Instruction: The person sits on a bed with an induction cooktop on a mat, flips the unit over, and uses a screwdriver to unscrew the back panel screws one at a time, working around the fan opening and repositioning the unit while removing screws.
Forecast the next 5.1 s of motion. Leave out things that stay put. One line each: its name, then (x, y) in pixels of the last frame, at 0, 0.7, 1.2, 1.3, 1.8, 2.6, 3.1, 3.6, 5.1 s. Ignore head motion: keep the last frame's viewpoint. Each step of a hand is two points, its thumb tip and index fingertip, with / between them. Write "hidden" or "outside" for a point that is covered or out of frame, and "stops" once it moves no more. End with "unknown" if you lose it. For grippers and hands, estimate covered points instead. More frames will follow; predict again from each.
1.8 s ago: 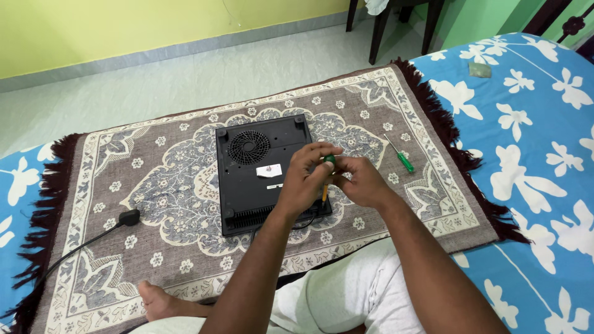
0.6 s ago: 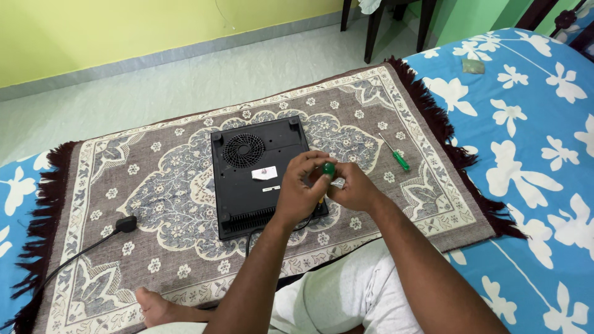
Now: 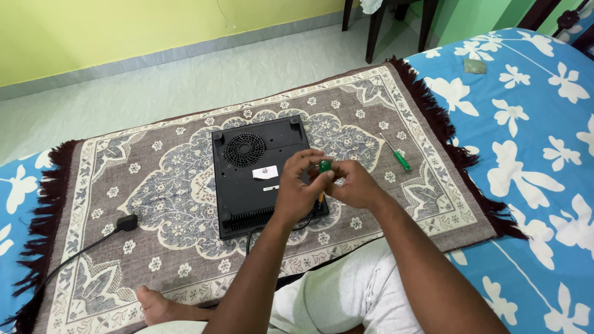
left hand: (330, 174)/(328, 162) (326, 173)/(324, 159) (324, 174)/(325, 161) (327, 176)/(321, 165) (326, 175)/(323, 163) (327, 175)/(316, 165) (319, 175)/(325, 159) (333, 172)/(312, 167) (317, 167)/(323, 151)
right hand: (318, 186)/(314, 178) (320, 184)/(314, 167) (324, 184)/(315, 179) (321, 184)/(313, 175) (318, 185)/(313, 175) (317, 182)/(321, 172) (317, 183)/(315, 164) (319, 189)/(317, 172) (316, 181)/(317, 174)

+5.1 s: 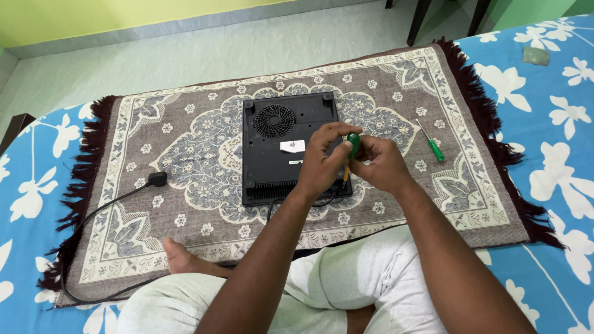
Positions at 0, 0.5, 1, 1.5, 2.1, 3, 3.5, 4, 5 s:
left hand: (349, 146)/(357, 130) (351, 148)/(356, 131) (354, 149)/(362, 131) (351, 150)/(358, 129) (356, 148)/(360, 132) (361, 152)/(353, 133) (361, 150)/(350, 131) (359, 151)/(350, 138) (363, 151)/(348, 138)

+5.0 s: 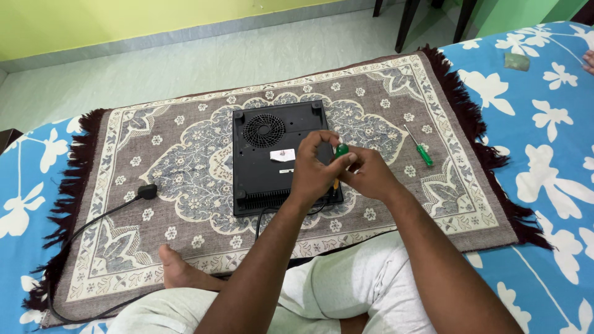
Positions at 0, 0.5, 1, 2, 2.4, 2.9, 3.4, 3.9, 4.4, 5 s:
large screwdriver with green handle and yellow shaft: (338, 174) (361, 159) (369, 184) stops
black power cord with plug: (50, 281) (50, 281) (50, 281) (50, 281) (50, 281) (50, 281) (65, 238) (6, 272) outside (75, 211)
left hand: (352, 159)/(337, 146) (279, 144)/(273, 134) (227, 179)/(221, 176) (247, 188)/(245, 206) (265, 200)/(262, 224) (230, 194)/(224, 195) (121, 233)/(106, 214) (118, 232)/(101, 218) (102, 217)/(98, 217) (189, 149)/(186, 143)
right hand: (333, 170)/(335, 165) (352, 143)/(352, 138) (353, 163)/(359, 162) (337, 187)/(335, 168) (343, 163)/(347, 153) (266, 273)/(248, 255) (248, 273)/(237, 266) (240, 268)/(238, 265) (225, 244)/(226, 238) (207, 159)/(200, 133)

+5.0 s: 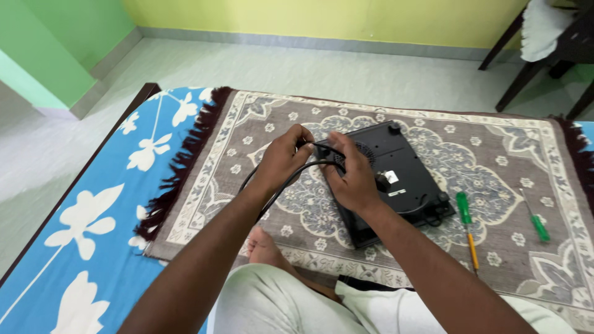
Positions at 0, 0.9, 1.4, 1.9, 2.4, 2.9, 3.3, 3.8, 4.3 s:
black induction cooktop: (386, 181) (386, 181) (386, 181) (386, 181) (376, 189) (368, 191) (360, 195) (364, 204) (364, 205)
black power cord with plug: (288, 176) (524, 131) (508, 162) (532, 157) stops
left hand: (311, 146)/(308, 140) (343, 162)/(340, 156) (337, 165)/(335, 161) (343, 154)/(341, 148) (342, 144)/(329, 132) (331, 152)/(316, 150) (318, 173)/(296, 182) (318, 203)/(299, 209) (339, 214)/(324, 179)
right hand: (328, 161)/(330, 136) (509, 148)/(518, 137) (496, 180)/(500, 173) (438, 193)/(445, 176) (400, 246)/(380, 214) (410, 235)/(383, 214) (409, 212)/(389, 192) (408, 194)/(386, 170) (458, 216)/(461, 200)

